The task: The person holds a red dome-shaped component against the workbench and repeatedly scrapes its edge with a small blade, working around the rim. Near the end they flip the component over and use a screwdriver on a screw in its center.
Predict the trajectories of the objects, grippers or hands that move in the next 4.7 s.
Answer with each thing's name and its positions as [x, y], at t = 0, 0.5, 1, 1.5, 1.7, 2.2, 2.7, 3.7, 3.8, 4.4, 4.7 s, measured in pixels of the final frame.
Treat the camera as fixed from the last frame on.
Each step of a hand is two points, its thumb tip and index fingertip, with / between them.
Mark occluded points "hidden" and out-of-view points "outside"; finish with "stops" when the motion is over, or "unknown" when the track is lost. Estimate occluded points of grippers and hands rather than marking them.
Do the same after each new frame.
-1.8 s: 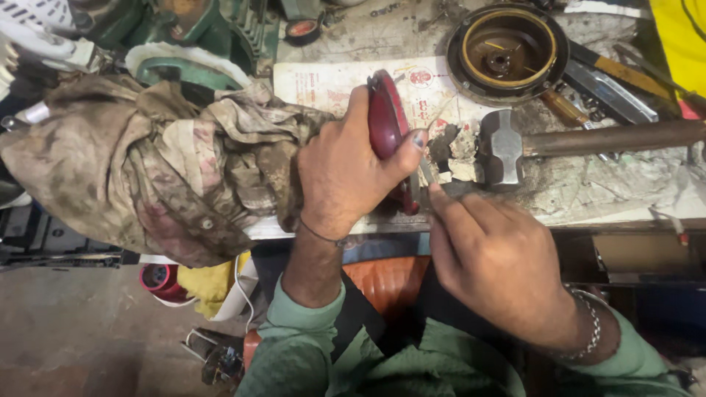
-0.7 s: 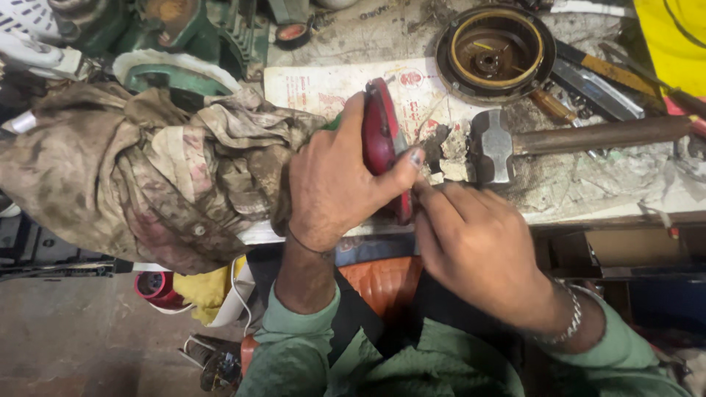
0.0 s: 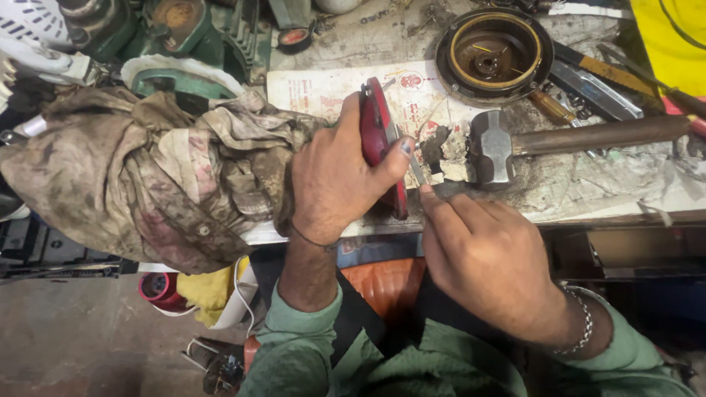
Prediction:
small thin metal blade: [416, 168] [408, 145] [402, 135] [407, 161] [414, 170] [415, 167] [413, 155] [408, 155] [415, 172] [407, 142] [410, 145]
left hand: [410, 147]/[360, 98] [427, 171]/[352, 90] [412, 154]/[356, 89] [413, 147]/[352, 102] [411, 140]/[356, 103] [412, 146]/[355, 98] [413, 144]/[358, 105] [421, 157]/[360, 91] stops
right hand: [427, 216]/[418, 184] [425, 204]/[432, 194] [425, 206]/[422, 179] [425, 215]/[418, 187] [428, 218]/[421, 187] [426, 213]/[418, 180] [427, 208]/[423, 177] [426, 212]/[429, 204] [426, 212]/[421, 185] stops

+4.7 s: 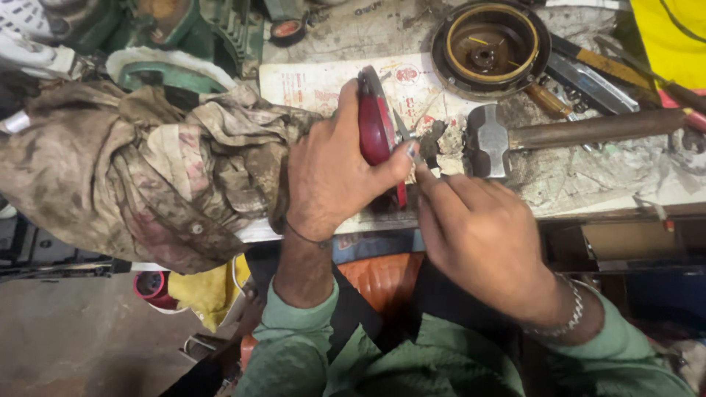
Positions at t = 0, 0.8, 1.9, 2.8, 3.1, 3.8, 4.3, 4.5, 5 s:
small thin metal blade: [406, 139] [406, 147] [413, 153] [413, 152] [414, 152] [415, 154] [413, 153] stops
left hand: [414, 151]/[353, 78] [416, 148]/[358, 82] [416, 145]/[356, 82] [411, 137]/[362, 98] [412, 135]/[365, 95] stops

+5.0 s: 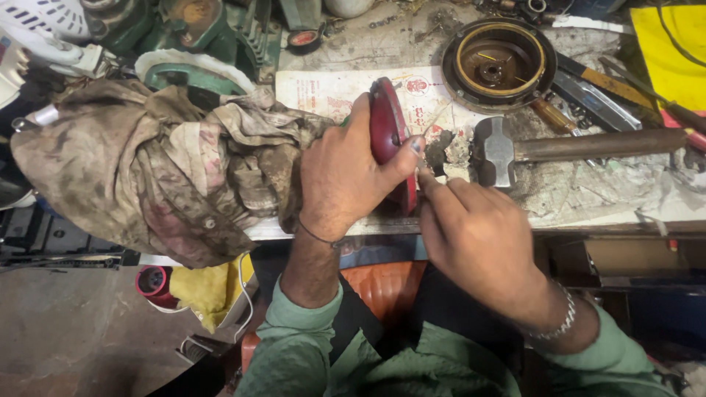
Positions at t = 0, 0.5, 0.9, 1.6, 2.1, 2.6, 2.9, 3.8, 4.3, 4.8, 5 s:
small thin metal blade: [419, 158] [411, 146] [421, 163] [417, 153] [419, 156] [419, 166] [419, 161] [418, 160] [421, 163] [418, 156] [409, 144]
left hand: [421, 144]/[373, 102] [425, 183]/[357, 90] [423, 157]/[373, 101] [419, 145]/[371, 99] [417, 147]/[369, 98] [413, 144]/[368, 99] [428, 162]/[369, 102] [422, 157]/[365, 94] [420, 154]/[363, 93] [430, 187]/[365, 87] [420, 165]/[361, 81]
right hand: [427, 207]/[424, 184] [430, 209]/[437, 202] [431, 212]/[428, 184] [430, 209]/[427, 185] [434, 212]/[428, 184] [427, 210]/[421, 180] [428, 211]/[430, 198] [426, 209]/[423, 187] [427, 210]/[424, 184] [429, 212]/[437, 202] [426, 211]/[427, 188]

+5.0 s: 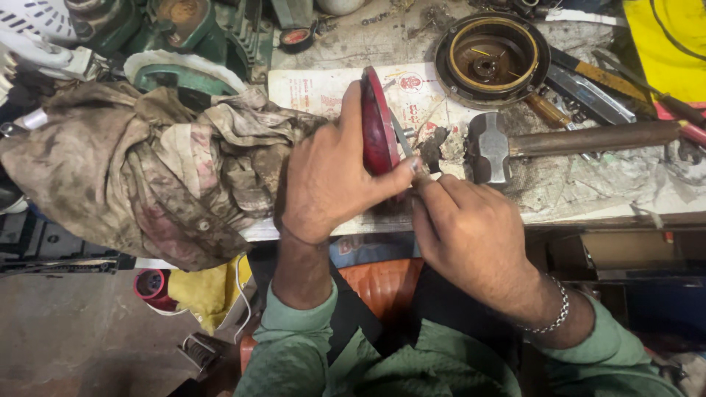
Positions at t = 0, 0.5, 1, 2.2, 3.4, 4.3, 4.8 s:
small thin metal blade: [404, 141] [417, 166] [422, 171] [405, 142] [402, 141] [414, 157] [414, 152]
left hand: [415, 163]/[354, 79] [410, 143]/[354, 86] [419, 148]/[358, 86] [413, 167]/[360, 71] [407, 138]/[354, 79] [417, 147]/[359, 80] [420, 146]/[359, 82]

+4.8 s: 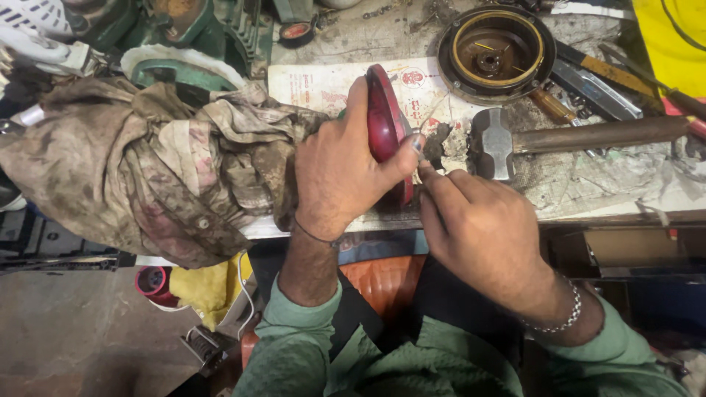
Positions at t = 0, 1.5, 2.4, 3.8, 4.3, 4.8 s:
small thin metal blade: [416, 149] [420, 162] [423, 174] [422, 165] [417, 153] [419, 159]
left hand: [422, 142]/[361, 77] [418, 147]/[359, 85] [422, 151]/[359, 88] [423, 147]/[361, 86] [422, 159]/[361, 76] [420, 156]/[359, 93]
right hand: [427, 200]/[425, 176] [426, 208]/[423, 178] [431, 216]/[425, 187] [429, 206]/[425, 180] [423, 197]/[429, 183] [428, 203]/[430, 184]

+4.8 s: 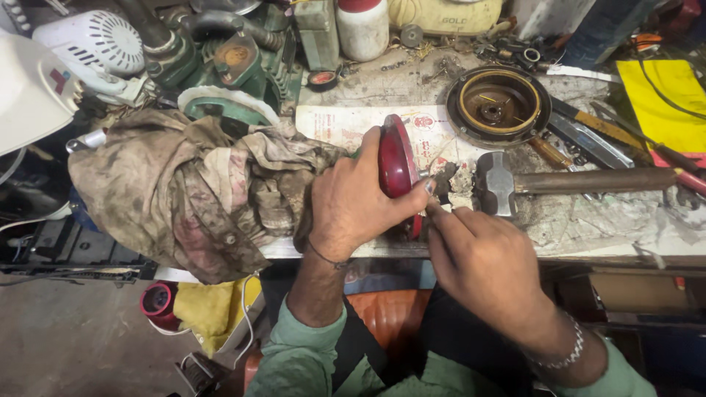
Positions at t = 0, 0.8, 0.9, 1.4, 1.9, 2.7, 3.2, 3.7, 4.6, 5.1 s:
small thin metal blade: [428, 194] [431, 196] [431, 199] [434, 193] [432, 192] [430, 195] [435, 194] [433, 194] [437, 194] [440, 208]
left hand: [429, 191]/[375, 132] [437, 178]/[378, 133] [444, 191]/[382, 125] [436, 191]/[384, 116] [431, 182]/[381, 124] [430, 179]/[379, 124] [436, 190]/[383, 115] [436, 186]/[381, 125] [436, 192]/[381, 116] [439, 188]/[384, 122]

